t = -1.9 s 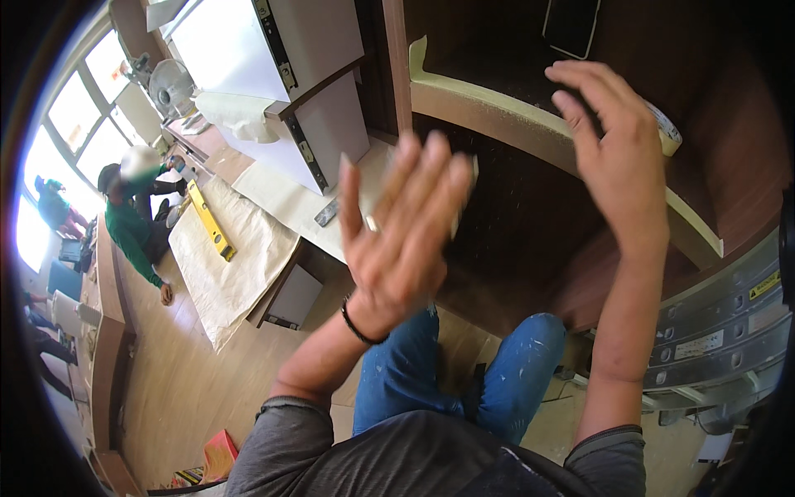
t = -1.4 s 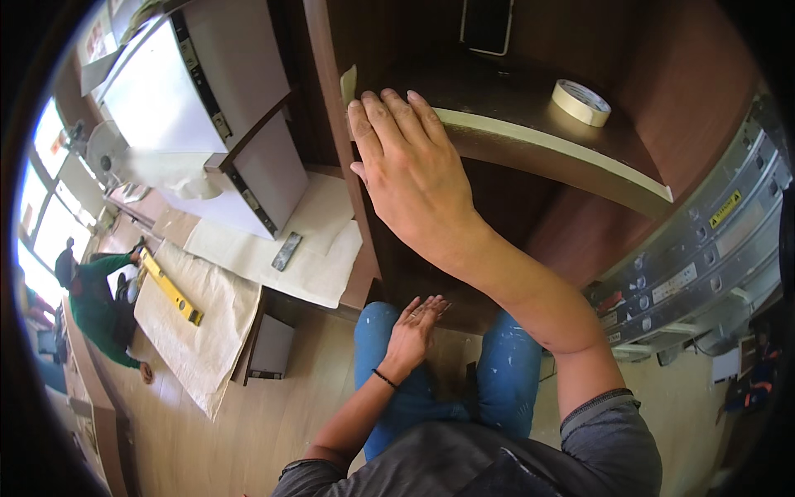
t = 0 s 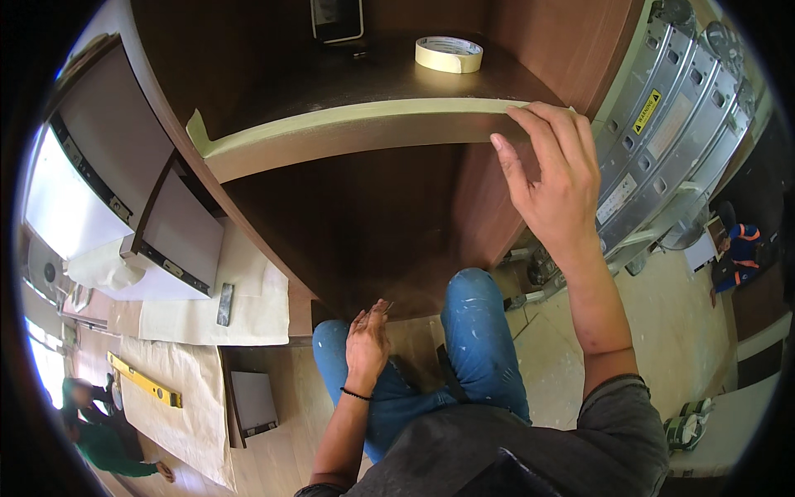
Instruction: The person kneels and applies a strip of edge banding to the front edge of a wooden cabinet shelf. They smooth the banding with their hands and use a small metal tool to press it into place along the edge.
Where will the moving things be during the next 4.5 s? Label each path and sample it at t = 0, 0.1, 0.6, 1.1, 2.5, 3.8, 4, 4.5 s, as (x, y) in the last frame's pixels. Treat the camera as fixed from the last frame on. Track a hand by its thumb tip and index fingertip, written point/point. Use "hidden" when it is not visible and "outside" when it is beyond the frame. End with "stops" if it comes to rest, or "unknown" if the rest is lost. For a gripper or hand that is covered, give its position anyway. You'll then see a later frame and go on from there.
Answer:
small flat metal tool: (386, 307) (386, 306) (387, 308) (430, 275) (460, 289) (460, 282) stops
left hand: (382, 319)/(386, 303) (382, 318)/(384, 303) (383, 318)/(384, 303) (419, 272)/(426, 264) (458, 280)/(457, 277) (458, 271)/(456, 273) stops
right hand: (501, 139)/(515, 112) (487, 140)/(501, 111) (497, 138)/(508, 118) (478, 251)/(481, 219) (545, 150)/(559, 122) (525, 144)/(507, 125) (524, 143)/(506, 125) (525, 143)/(501, 123)

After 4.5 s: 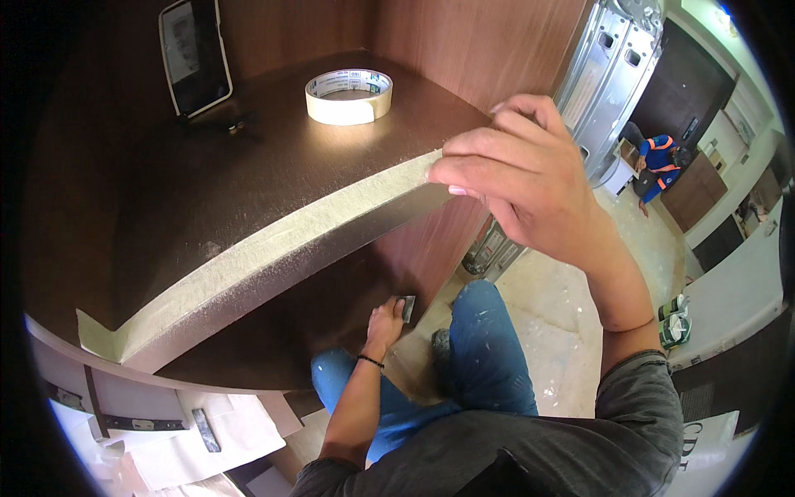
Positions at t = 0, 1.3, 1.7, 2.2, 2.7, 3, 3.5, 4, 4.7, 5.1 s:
small flat metal tool: (406, 308) (408, 310) (405, 311) (401, 309) (407, 309) (414, 311) (312, 395) hidden hidden (156, 313)
left hand: (402, 300)/(398, 302) (403, 303)/(397, 303) (401, 303)/(396, 304) (398, 302)/(393, 303) (404, 305)/(399, 303) (411, 307)/(405, 305) (320, 403)/(298, 375) (341, 233)/(368, 167) (473, 185)/(483, 125) (159, 340)/(169, 268)
right hand: (471, 185)/(442, 173) (430, 172)/(418, 160) (422, 171)/(418, 157) (442, 195)/(420, 168) (399, 225)/(392, 193) (438, 195)/(441, 165) (399, 272)/(401, 248) (396, 326)/(387, 316) (399, 330)/(388, 317) (403, 338)/(390, 324)

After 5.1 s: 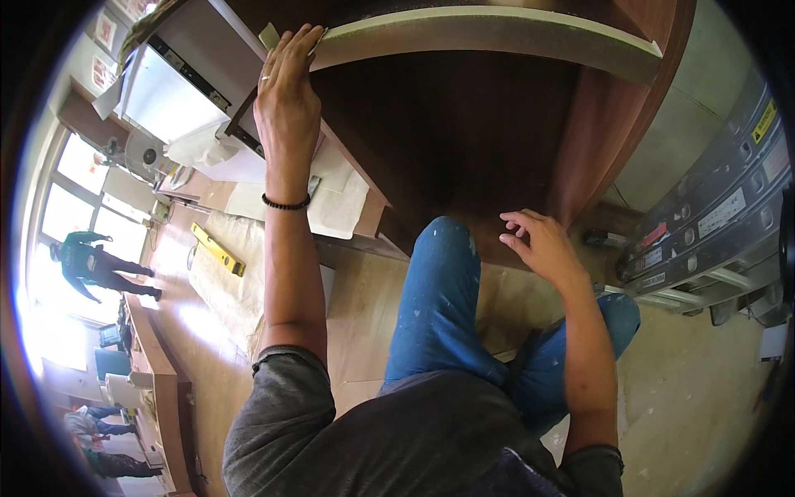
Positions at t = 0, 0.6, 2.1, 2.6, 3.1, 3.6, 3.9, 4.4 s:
small flat metal tool: (318, 40) hidden hidden hidden hidden hidden (466, 228) (486, 243)
left hand: (310, 57)/(341, 20) (351, 52)/(386, 6) (594, 71)/(615, 24) (553, 60)/(579, 16) (326, 58)/(357, 15) (314, 125)/(319, 76) (447, 244)/(465, 220) (471, 253)/(487, 235)
right hand: (505, 236)/(506, 217) (501, 240)/(501, 221) (504, 238)/(508, 216) (506, 245)/(510, 223) (508, 245)/(511, 222) (510, 212)/(510, 190) (573, 75)/(529, 49) (610, 94)/(584, 61)

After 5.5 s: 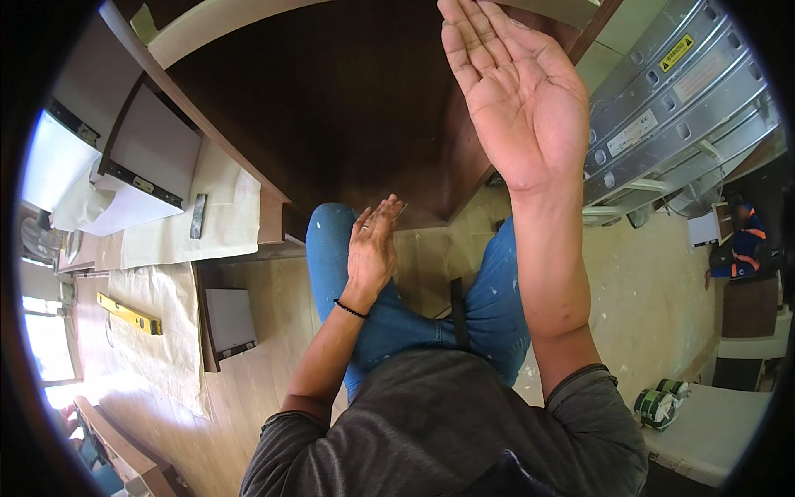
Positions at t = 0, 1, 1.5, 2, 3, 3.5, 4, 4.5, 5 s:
right hand: (525, 30)/(478, 1) (471, 3)/(461, 3) (475, 15)/(457, 11) (462, 7)/outside (467, 4)/outside (465, 2)/outside (475, 27)/(458, 36) (431, 20)/outside (244, 43)/outside

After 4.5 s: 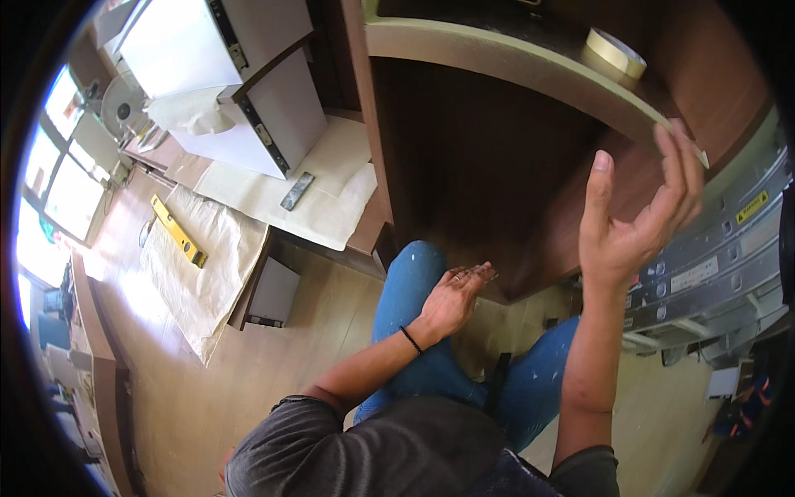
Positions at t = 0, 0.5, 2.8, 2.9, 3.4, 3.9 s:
small flat metal tool: (489, 275) (490, 273) (461, 267) (410, 262) hidden hidden
left hand: (470, 293)/(491, 270) (473, 291)/(491, 269) (449, 282)/(461, 268) (401, 268)/(408, 264) (367, 393)/(364, 393) (346, 457)/(343, 456)
right hand: (604, 151)/(639, 124) (453, 81)/(462, 33) (651, 141)/(669, 119) (651, 137)/(670, 117) (630, 142)/(660, 117) (629, 150)/(663, 121)

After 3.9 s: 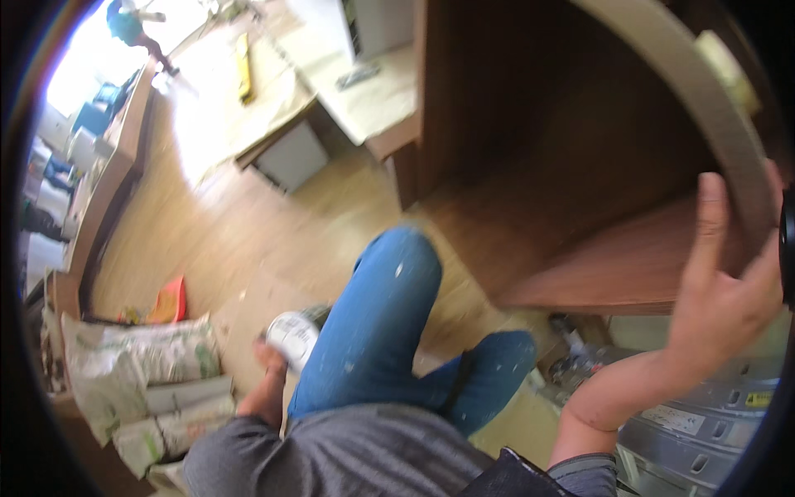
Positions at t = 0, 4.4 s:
left hand: (265, 339)/(264, 337) (350, 211)/(346, 193)

